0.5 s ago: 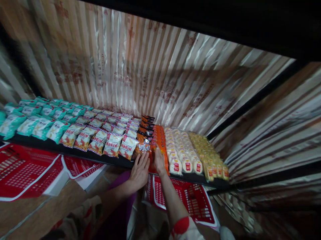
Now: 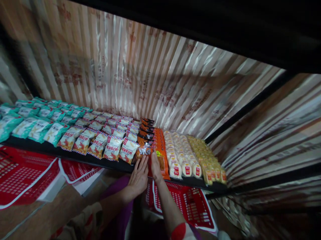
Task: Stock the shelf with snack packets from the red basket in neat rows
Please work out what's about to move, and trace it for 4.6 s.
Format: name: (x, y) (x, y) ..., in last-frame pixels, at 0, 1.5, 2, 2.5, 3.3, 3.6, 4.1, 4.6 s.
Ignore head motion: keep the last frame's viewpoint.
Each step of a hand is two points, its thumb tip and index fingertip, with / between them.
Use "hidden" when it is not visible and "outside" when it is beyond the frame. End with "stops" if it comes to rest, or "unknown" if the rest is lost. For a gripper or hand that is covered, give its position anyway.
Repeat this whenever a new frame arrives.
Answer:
left hand: (146, 175)/(151, 162) (150, 169)/(155, 163) (149, 161)/(151, 160) (149, 161)/(151, 160) (116, 161)/(118, 148) (114, 163)/(117, 150) (89, 162)/(93, 148) (83, 154)/(87, 142)
right hand: (153, 153)/(153, 149) (164, 130)/(159, 129) unknown

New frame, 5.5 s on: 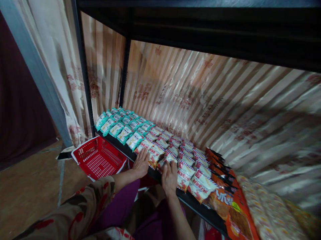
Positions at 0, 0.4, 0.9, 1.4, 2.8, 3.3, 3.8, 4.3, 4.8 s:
left hand: (147, 164)/(149, 154) (145, 164)/(147, 154) (138, 153)/(140, 143) (135, 144)/(136, 135) (119, 130)/(119, 124) (114, 126)/(113, 121) (141, 147)/(145, 140) (152, 157)/(155, 150) (152, 158)/(155, 150)
right hand: (165, 167)/(166, 161) (150, 162)/(152, 157) (147, 160)/(150, 155) (142, 156)/(145, 151) (143, 159)/(147, 153) (144, 161)/(149, 155) (156, 148)/(159, 143) (157, 139)/(158, 137) (152, 133)/(151, 133)

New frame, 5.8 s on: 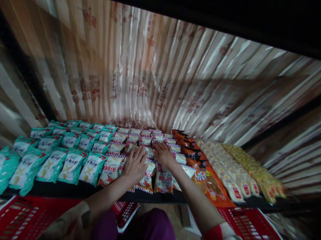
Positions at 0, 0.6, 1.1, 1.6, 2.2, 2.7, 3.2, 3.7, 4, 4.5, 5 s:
left hand: (148, 165)/(148, 153) (150, 152)/(147, 145) (151, 144)/(149, 142) (168, 153)/(165, 149) (175, 190)/(175, 174) (173, 199)/(173, 181) (163, 204)/(164, 185) (140, 197)/(140, 178) (132, 189)/(131, 171) (114, 169)/(112, 156) (86, 142)/(87, 136)
right hand: (154, 150)/(154, 144) (147, 143)/(145, 140) (156, 139)/(153, 137) (168, 141)/(166, 141) (180, 162)/(177, 153) (173, 173)/(171, 162) (163, 176)/(160, 165) (142, 174)/(139, 164) (131, 167)/(130, 157) (112, 155)/(112, 148) (94, 144)/(96, 143)

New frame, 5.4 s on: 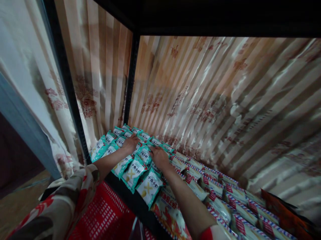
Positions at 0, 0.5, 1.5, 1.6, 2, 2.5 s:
left hand: (134, 144)/(140, 143) (139, 142)/(144, 139) (158, 157)/(162, 154) (158, 157)/(162, 154) (164, 176)/(168, 174) (255, 212)/(279, 211)
right hand: (151, 153)/(150, 150) (152, 148)/(152, 145) (168, 155)/(164, 152) (169, 156)/(166, 151) (171, 173)/(165, 169) (249, 196)/(225, 160)

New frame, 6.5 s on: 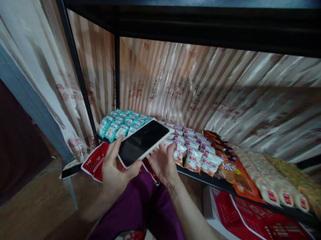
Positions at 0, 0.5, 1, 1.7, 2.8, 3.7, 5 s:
smartphone in a white case: (143, 143) (156, 165) (159, 169) (156, 167) (160, 162) (163, 164) (164, 163)
left hand: (136, 157)/(122, 133) (150, 181)/(141, 160) (144, 172)/(155, 169) (143, 164)/(163, 167) (149, 158)/(164, 159) (149, 158)/(171, 164) (153, 156)/(168, 157)
right hand: (174, 143)/(150, 132) (178, 147)/(156, 142) (176, 147)/(152, 145) (179, 149)/(163, 146) (180, 173)/(171, 163) (186, 171)/(174, 164) (194, 181)/(175, 165)

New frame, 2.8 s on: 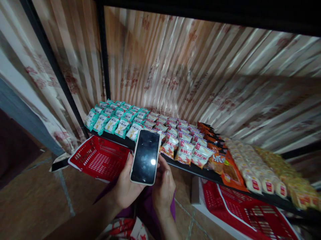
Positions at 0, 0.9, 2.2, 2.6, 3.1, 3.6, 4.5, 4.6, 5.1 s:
left hand: (133, 154)/(149, 154) (133, 153)/(156, 161) (138, 151)/(153, 153) (139, 150)/(155, 152) (140, 151)/(155, 153) (138, 150)/(154, 152) (133, 149)/(155, 155) stops
right hand: (166, 169)/(158, 157) (173, 168)/(162, 159) (177, 182)/(161, 162) (172, 185)/(156, 162) (169, 187)/(154, 164) (173, 188)/(157, 163) (187, 168)/(173, 149) (186, 167)/(173, 148) (184, 167)/(169, 149)

